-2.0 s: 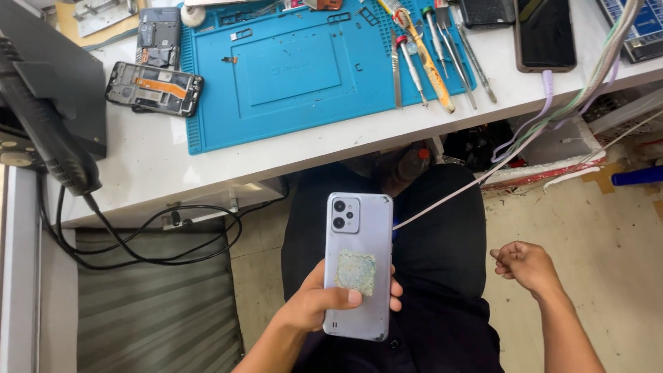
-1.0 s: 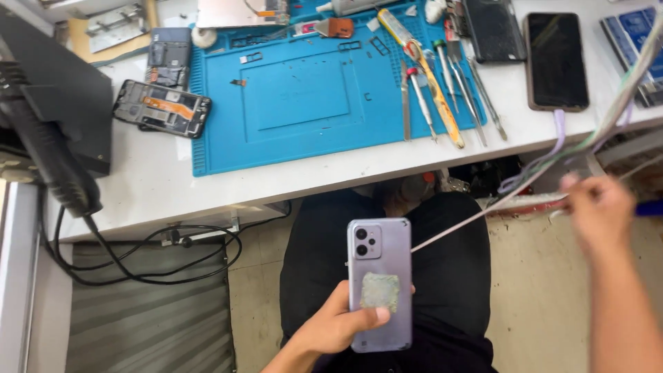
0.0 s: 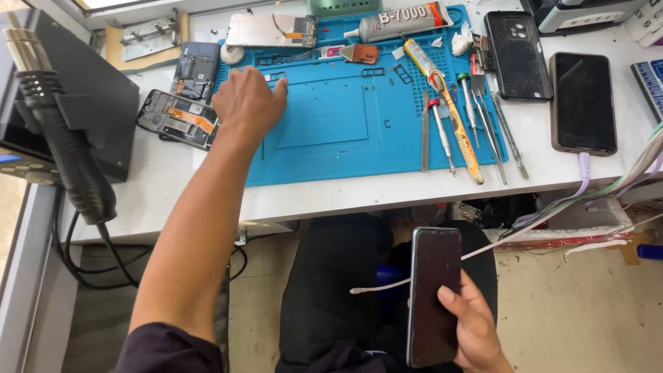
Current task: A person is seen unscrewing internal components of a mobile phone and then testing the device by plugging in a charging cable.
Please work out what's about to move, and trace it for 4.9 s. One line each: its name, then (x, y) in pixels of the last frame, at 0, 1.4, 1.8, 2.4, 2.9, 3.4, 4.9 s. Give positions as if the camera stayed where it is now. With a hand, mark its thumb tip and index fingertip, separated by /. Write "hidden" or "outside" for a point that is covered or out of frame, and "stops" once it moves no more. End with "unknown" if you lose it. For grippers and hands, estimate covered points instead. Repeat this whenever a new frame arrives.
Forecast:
lavender smartphone: (434, 296) (433, 295) (435, 296) (436, 300) (439, 312) (439, 318) (419, 343)
SIM card tray: (276, 77) (302, 126) (300, 127) (303, 131) (369, 223) (396, 261) hidden
left hand: (287, 81)/(259, 93) (305, 142)/(304, 120) (308, 131)/(287, 128) (301, 142)/(290, 145) (363, 228)/(347, 230) (381, 266)/(366, 265) (394, 290)/(418, 258)
right hand: (441, 291)/(431, 265) (440, 288)/(430, 263) (442, 291)/(433, 265) (443, 293)/(434, 266) (443, 300)/(428, 280) (442, 305)/(427, 286) (426, 329)/(406, 309)

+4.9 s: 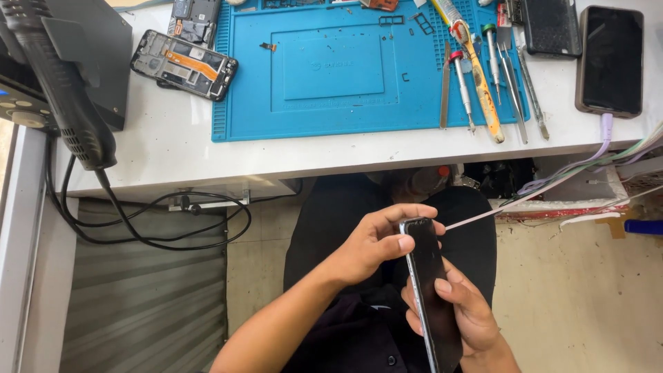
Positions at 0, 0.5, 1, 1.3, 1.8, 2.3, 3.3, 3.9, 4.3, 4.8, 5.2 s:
lavender smartphone: (432, 295) (417, 295) (396, 282) (393, 290) (398, 290) (322, 244) (325, 231) (312, 235) (309, 237) stops
pale pink charging cable: (497, 210) (497, 210) (497, 210) (497, 210) (497, 210) (495, 214) (527, 246) (540, 255) (541, 252) stops
left hand: (412, 242)/(434, 214) (386, 242)/(416, 208) (378, 254)/(409, 223) (393, 257)/(400, 250) (393, 260)/(410, 246) (310, 236)/(336, 200) (278, 209)/(305, 193) (268, 223)/(295, 187) (273, 228)/(291, 188) (277, 232)/(291, 190) (279, 236)/(291, 191)
right hand: (438, 283)/(417, 265) (423, 278)/(402, 259) (407, 276)/(397, 268) (409, 281)/(404, 296) (416, 275)/(413, 301) (406, 235)/(395, 231) (374, 288)/(377, 274) (384, 275)/(381, 266) (383, 276)/(382, 275) stops

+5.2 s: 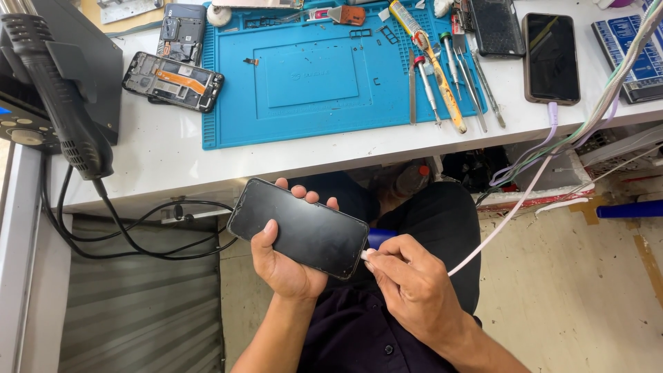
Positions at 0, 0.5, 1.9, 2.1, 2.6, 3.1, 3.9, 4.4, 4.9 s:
pale pink charging cable: (506, 221) (502, 222) (502, 222) (502, 222) (502, 222) (503, 222) (490, 222) stops
left hand: (272, 225)/(280, 186) (275, 224)/(285, 186) (276, 225)/(286, 185) (276, 226)/(286, 184) (276, 227)/(286, 185) (277, 226)/(288, 184) (270, 234)/(293, 186) (270, 236)/(303, 188) (268, 240)/(314, 191)
right hand: (369, 260)/(366, 255) (369, 262)/(366, 258) (367, 264)/(366, 260) (367, 264)/(364, 260) (367, 265)/(364, 260) (367, 266)/(364, 261) (362, 272)/(363, 269) (357, 281)/(363, 277) (361, 288)/(365, 286)

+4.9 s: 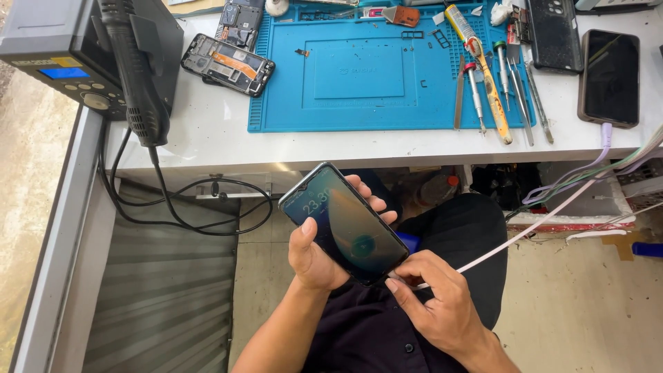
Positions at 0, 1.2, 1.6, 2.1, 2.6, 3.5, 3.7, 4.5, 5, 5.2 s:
lavender smartphone: (345, 223) (347, 227) (348, 226) (351, 221) (368, 226) (583, 177) (591, 166) (554, 98) (572, 72) (563, 34)
pale pink charging cable: (528, 230) (521, 228) (526, 227) (525, 226) (533, 229) (562, 270) (569, 261) (567, 196) (585, 198) (562, 168)
left hand: (312, 221)/(357, 181) (296, 214)/(358, 187) (303, 215)/(364, 183) (309, 214)/(364, 180) (335, 216)/(379, 184) (356, 214)/(359, 190) (345, 204)/(347, 183) (330, 194)/(324, 173) (321, 202)/(314, 179) (307, 195)/(297, 170)
right hand: (389, 282)/(393, 282) (389, 289)/(393, 287) (389, 287)/(393, 287) (392, 282)/(396, 282) (377, 294)/(411, 232) (549, 218)/(608, 183) (560, 204)/(627, 172) (548, 128)/(580, 112) (559, 102)/(603, 86) (554, 62)/(595, 49)

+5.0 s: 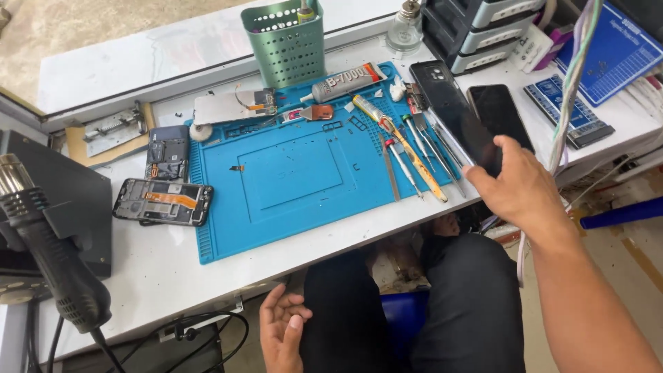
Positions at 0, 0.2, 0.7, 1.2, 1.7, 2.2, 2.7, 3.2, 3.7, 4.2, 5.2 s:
lavender smartphone: (467, 136) (449, 105) (438, 101) (439, 100) (439, 100) (437, 98) (441, 99) (441, 104) (477, 157) (481, 169) (404, 225)
pale pink charging cable: (521, 259) (493, 226) (467, 221) (473, 220) (482, 218) (484, 210) (489, 217) (498, 212) hidden hidden (520, 220)
left hand: (294, 313)/(280, 285) (277, 316)/(259, 291) (247, 326)/(224, 306) (301, 316)/(285, 297) (327, 311)/(313, 291) (318, 315)/(303, 299) (308, 328)/(291, 316) (347, 315)/(334, 299) (350, 314)/(337, 293) (350, 313)/(337, 291) (365, 232)/(415, 183)
right hand: (468, 164)/(495, 139) (451, 129)/(477, 110) (422, 116)/(455, 108) (423, 119)/(451, 107) (416, 119)/(451, 109) (419, 122)/(458, 96) (426, 125)/(464, 97) (431, 142)/(471, 92) (469, 210)/(530, 158) (471, 224)/(536, 175) (461, 306)/(483, 247)

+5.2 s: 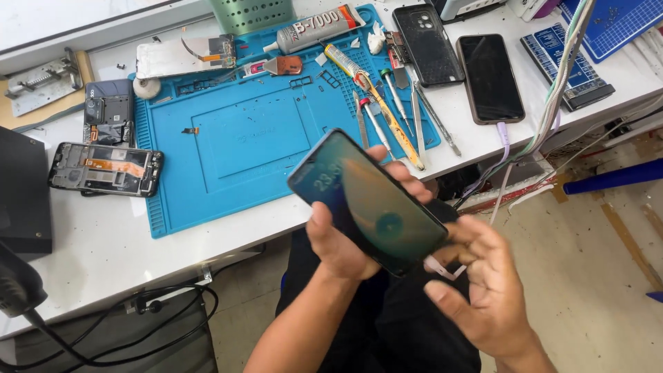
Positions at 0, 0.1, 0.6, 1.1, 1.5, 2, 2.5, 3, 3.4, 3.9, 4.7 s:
lavender smartphone: (368, 203) (357, 201) (347, 212) (350, 218) (353, 217) (352, 219) (354, 223) (356, 225) (358, 223) (356, 229) (351, 230)
pale pink charging cable: (498, 202) (497, 219) (492, 224) (495, 224) (496, 222) (499, 220) (501, 220) (504, 222) (505, 218) (503, 223) (502, 228)
left hand: (321, 211)/(385, 153) (310, 213)/(373, 151) (310, 236)/(371, 162) (307, 236)/(376, 170) (314, 236)/(379, 170) (312, 237)/(378, 171) (315, 240)/(382, 175) (326, 251)/(383, 174) (318, 240)/(385, 176) (324, 255)/(385, 180) (316, 252)/(378, 180)
right hand: (431, 288)/(459, 225) (436, 278)/(430, 248) (423, 280)/(416, 265) (425, 281)/(418, 264) (428, 279)/(421, 263) (423, 279)/(417, 264) (425, 278)/(418, 262) (423, 279)/(416, 264) (427, 278)/(421, 263) (419, 281)/(412, 271) (414, 286)/(408, 277)

